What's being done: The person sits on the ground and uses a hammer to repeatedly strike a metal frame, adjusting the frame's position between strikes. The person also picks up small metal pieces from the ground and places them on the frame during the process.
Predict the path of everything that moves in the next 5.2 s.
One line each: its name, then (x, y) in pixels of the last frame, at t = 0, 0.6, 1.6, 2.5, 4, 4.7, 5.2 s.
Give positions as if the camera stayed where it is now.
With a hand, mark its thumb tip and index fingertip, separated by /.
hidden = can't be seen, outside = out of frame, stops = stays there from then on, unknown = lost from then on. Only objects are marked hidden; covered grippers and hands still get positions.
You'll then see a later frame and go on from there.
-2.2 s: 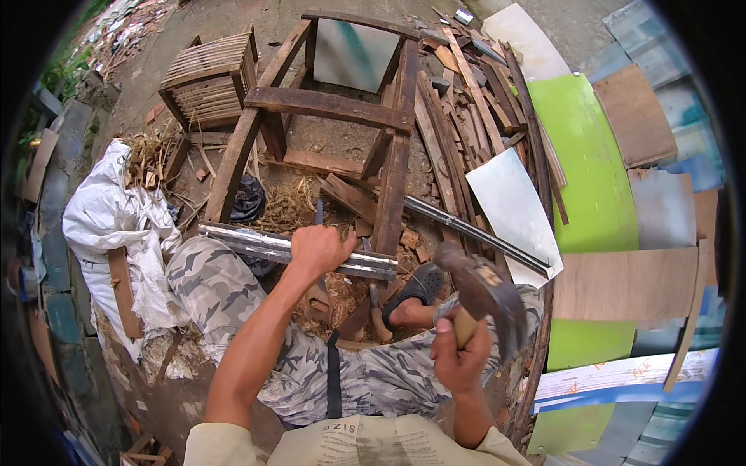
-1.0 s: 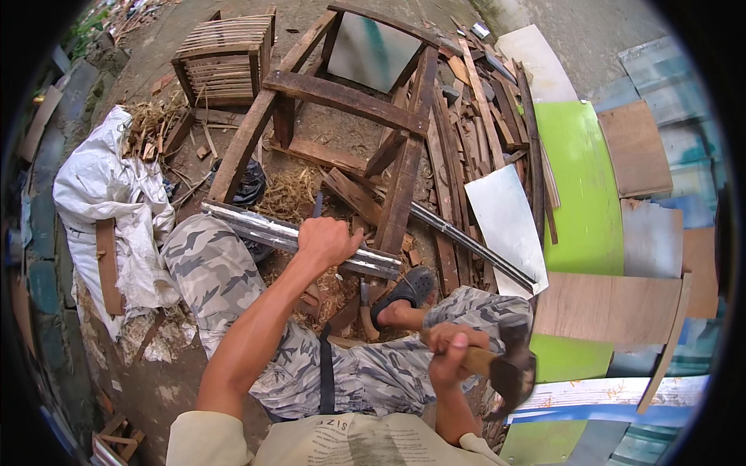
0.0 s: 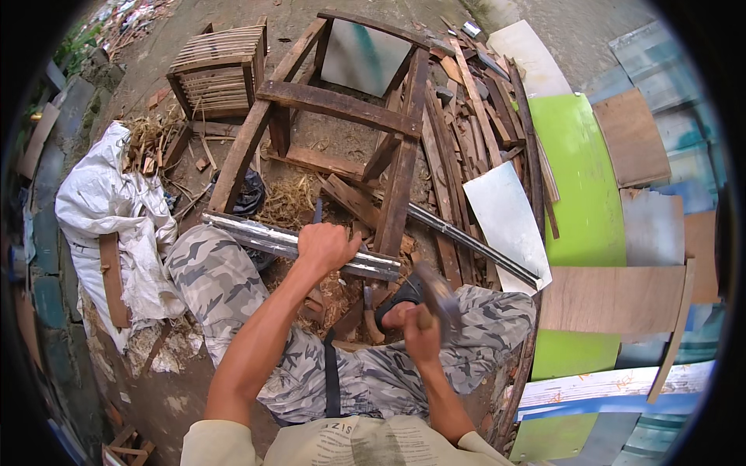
claw hammer with wooden handle: (431, 305) (410, 296) (432, 288) (332, 229) (432, 230) (404, 261) (409, 263)
small metal nail: hidden hidden hidden hidden (308, 286) (376, 244) (383, 246)
left hand: (358, 237)/(332, 248) (354, 236)/(326, 248) (381, 287)/(381, 269) (265, 267)/(264, 267) (305, 283)/(302, 280) (376, 247)/(371, 239) (381, 251)/(379, 242)
right hand: (417, 307)/(416, 313) (401, 303)/(405, 311) (413, 299)/(414, 312) (327, 246)/(332, 227) (412, 235)/(415, 231) (388, 266)/(388, 261) (395, 267)/(399, 269)

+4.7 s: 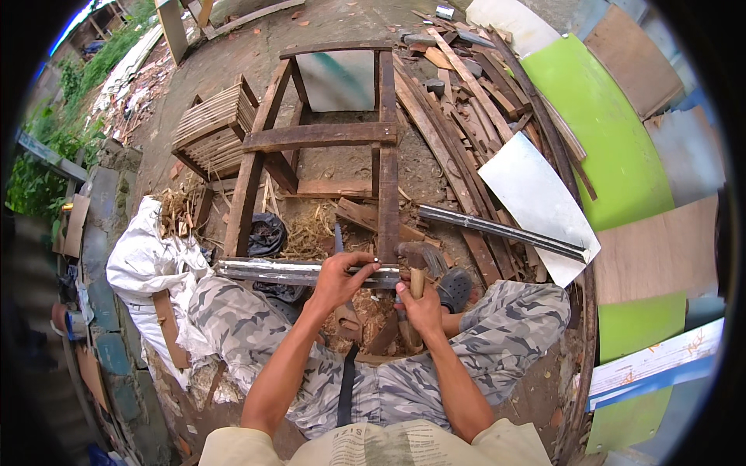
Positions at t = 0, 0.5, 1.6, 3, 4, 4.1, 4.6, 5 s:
claw hammer with wooden handle: (418, 274) (423, 275) (415, 288) (441, 286) (456, 297) (439, 312) (421, 306) (459, 327)
left hand: (376, 267)/(371, 259) (382, 269)/(381, 261) (387, 272)/(386, 265) (352, 249)/(333, 259) (345, 260)/(327, 269) (348, 262)/(331, 270) (349, 259)/(332, 266) (348, 257)/(332, 264)
right hand: (399, 283)/(403, 277) (406, 282)/(415, 283) (400, 309)/(414, 302) (401, 308)/(424, 304) (395, 317)/(416, 308) (397, 323)/(419, 311) (401, 312)/(414, 314) (390, 313)/(405, 309)

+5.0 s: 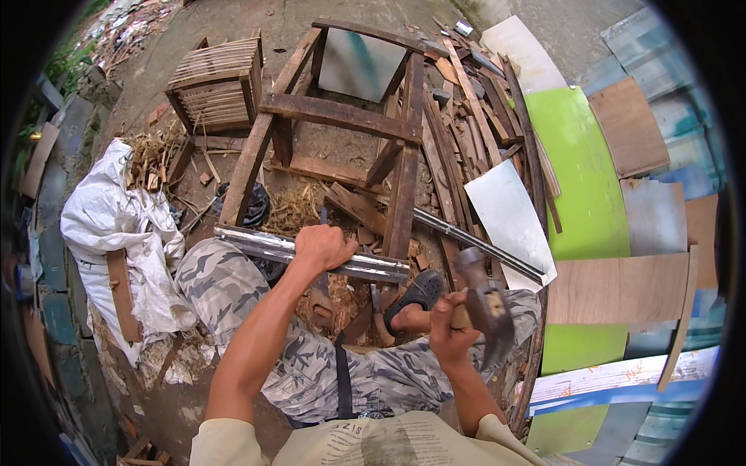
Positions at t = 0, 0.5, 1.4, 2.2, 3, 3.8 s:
claw hammer with wooden handle: (476, 312) (475, 304) (502, 319) (485, 285) (430, 283) (432, 284)
right hand: (415, 297)/(425, 294) (437, 289)/(434, 298) (450, 288)/(448, 302) (455, 288)/(453, 304) (425, 301)/(430, 298) (427, 293)/(432, 291)

